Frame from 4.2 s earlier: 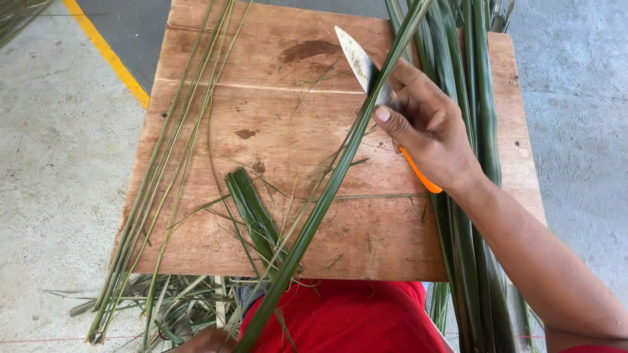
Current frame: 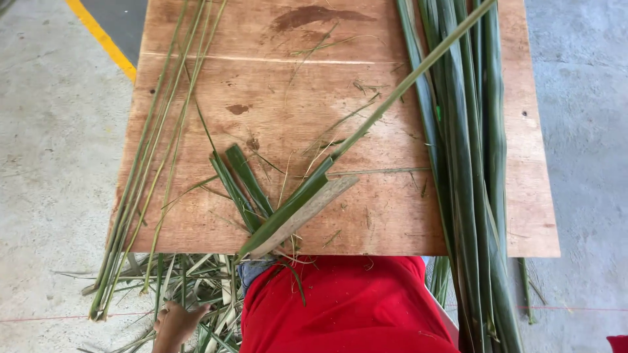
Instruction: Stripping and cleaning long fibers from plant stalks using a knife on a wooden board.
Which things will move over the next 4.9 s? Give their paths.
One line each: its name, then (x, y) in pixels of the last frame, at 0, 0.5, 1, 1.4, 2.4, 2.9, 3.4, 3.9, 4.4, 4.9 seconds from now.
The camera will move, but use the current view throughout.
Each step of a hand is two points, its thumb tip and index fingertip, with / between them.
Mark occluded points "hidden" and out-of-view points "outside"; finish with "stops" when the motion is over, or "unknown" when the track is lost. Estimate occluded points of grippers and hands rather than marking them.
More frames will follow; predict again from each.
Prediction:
knife with orange handle: hidden hidden (564, 46) (355, 182) (342, 195) (351, 188) (372, 150) (407, 109) (338, 221) (353, 195)
long green palm leaf with midrib: hidden hidden (351, 104) (352, 116) (355, 120) (367, 120) (352, 118) (348, 135) (349, 132) (362, 131)
left hand: (204, 305)/(170, 299) (323, 233)/(271, 164) (312, 198)/(308, 174) (312, 201)/(304, 179) (296, 218)/(300, 192) (307, 223)/(307, 192) (283, 233)/(284, 205) (234, 301)/(224, 284) (298, 235)/(310, 233) (308, 224)/(307, 210)

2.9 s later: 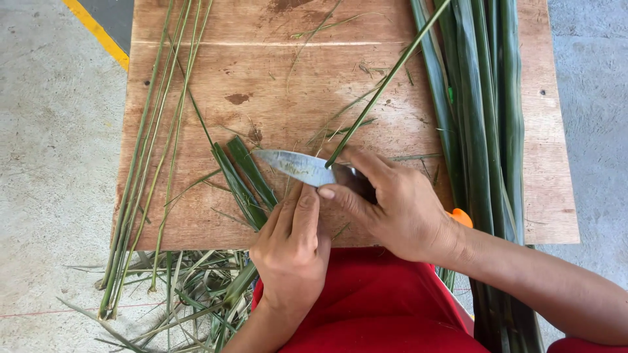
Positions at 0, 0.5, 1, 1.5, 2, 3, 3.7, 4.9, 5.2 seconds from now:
knife with orange handle: (355, 180) (377, 139) (414, 91) (343, 215) (358, 187) (401, 98) (352, 209) (354, 201) (371, 156)
long green palm leaf with midrib: (371, 106) (354, 104) (350, 122) (352, 120) (366, 118) (358, 121) (361, 114) (348, 116) (341, 127)
left hand: (310, 218)/(309, 186) (285, 229)/(284, 201) (239, 296)/(228, 279) (301, 230)/(314, 227) (311, 219)/(310, 205) (275, 282)/(281, 262) (313, 210)/(323, 207) (295, 229)/(313, 237) (289, 238)/(304, 251)
right hand: (324, 195)/(341, 164) (345, 150)/(364, 87) (398, 78)/(405, 50) (315, 239)/(327, 194) (327, 211)/(345, 188) (385, 95)/(379, 66) (323, 233)/(318, 194) (326, 228)/(320, 169) (344, 179)/(340, 132)

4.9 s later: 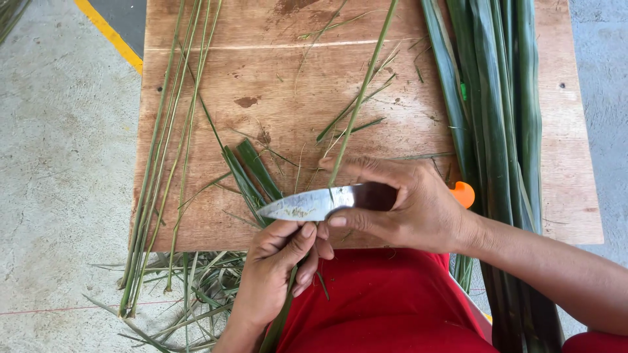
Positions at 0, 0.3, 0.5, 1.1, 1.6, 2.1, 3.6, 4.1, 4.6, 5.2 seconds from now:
knife with orange handle: (363, 199) (380, 152) (385, 121) (394, 93) (367, 181) (382, 151) (428, 12) (467, 16) (519, 22) (361, 171)
long green palm leaf with midrib: (355, 113) (349, 125) (349, 123) (347, 121) (358, 108) (356, 107) (335, 113) hidden hidden (338, 143)
left hand: (306, 228)/(324, 235) (300, 237)/(315, 249) (296, 251)/(309, 260) (279, 295)/(290, 299) (315, 195)/(330, 182) (318, 220)/(324, 200) unknown
right hand: (336, 226)/(328, 167) (353, 176)/(348, 129) (360, 141)/(353, 103) (372, 97)/(368, 71) (353, 198)/(342, 154) (358, 173)/(355, 128) outside unknown

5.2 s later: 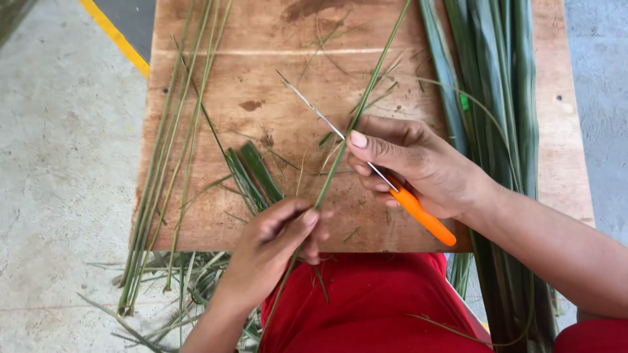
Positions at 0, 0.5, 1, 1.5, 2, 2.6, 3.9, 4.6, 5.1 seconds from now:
knife with orange handle: (371, 165) (359, 181) (379, 182) (366, 203) (384, 167) (408, 109) (396, 160) (414, 102) (425, 70)
long green palm leaf with midrib: (348, 137) (333, 150) (367, 104) (387, 79) (384, 93) (376, 106) (389, 92) (374, 108) (362, 110)
left hand: (312, 221)/(330, 224) (210, 323)/(233, 327) (323, 200)/(334, 213) (335, 214)/(336, 215) (332, 225)/(338, 216) (320, 248)/(327, 240) (352, 187)/(356, 164) (321, 233)/(323, 199) (274, 290)/(278, 265)
right hand: (363, 136)/(354, 151) (339, 150)/(340, 168) (360, 192)/(344, 160) (342, 227)/(349, 185) (359, 187)/(361, 142) (383, 133)/(379, 93) (373, 181)/(369, 129) (390, 121)/(390, 74) (406, 78)/(407, 35)

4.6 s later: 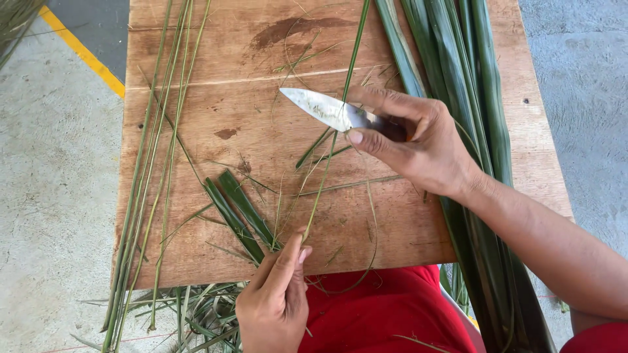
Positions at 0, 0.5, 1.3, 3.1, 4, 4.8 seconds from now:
knife with orange handle: (373, 125) (379, 93) (350, 190) (416, 43) (491, 21) (470, 69)
long green palm leaf with midrib: (337, 132) (329, 133) (349, 120) (331, 135) (323, 169) (360, 165)
left hand: (300, 257)/(297, 225) (264, 317)/(265, 291) (319, 210)/(328, 200) (240, 318)/(248, 306) (230, 338)/(237, 320) (278, 287)/(300, 292)
right hand: (352, 144)/(348, 100) (361, 103)/(360, 63) (332, 210)/(322, 147) (397, 42)/(403, 0) outside (475, 12)/(471, 34)

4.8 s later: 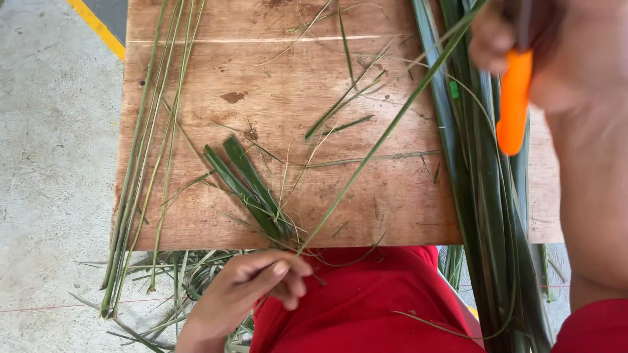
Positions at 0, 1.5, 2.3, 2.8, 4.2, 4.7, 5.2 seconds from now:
knife with orange handle: (521, 44) (372, 187) (391, 123) (386, 128) (411, 62) (432, 42) (493, 116)
long green palm leaf with midrib: (378, 145) (358, 133) (334, 138) (340, 140) (332, 137) (333, 124) hidden
left hand: (282, 266)/(304, 273) (302, 266)/(317, 258) (239, 329)/(248, 318) (281, 295)/(299, 275) (252, 329)/(270, 313) unknown
right hand: outside/(530, 2) (342, 206)/(349, 165) (364, 107)/(363, 85) (367, 112)/(359, 87) (389, 42)/(391, 11) outside (423, 140)/(445, 124)

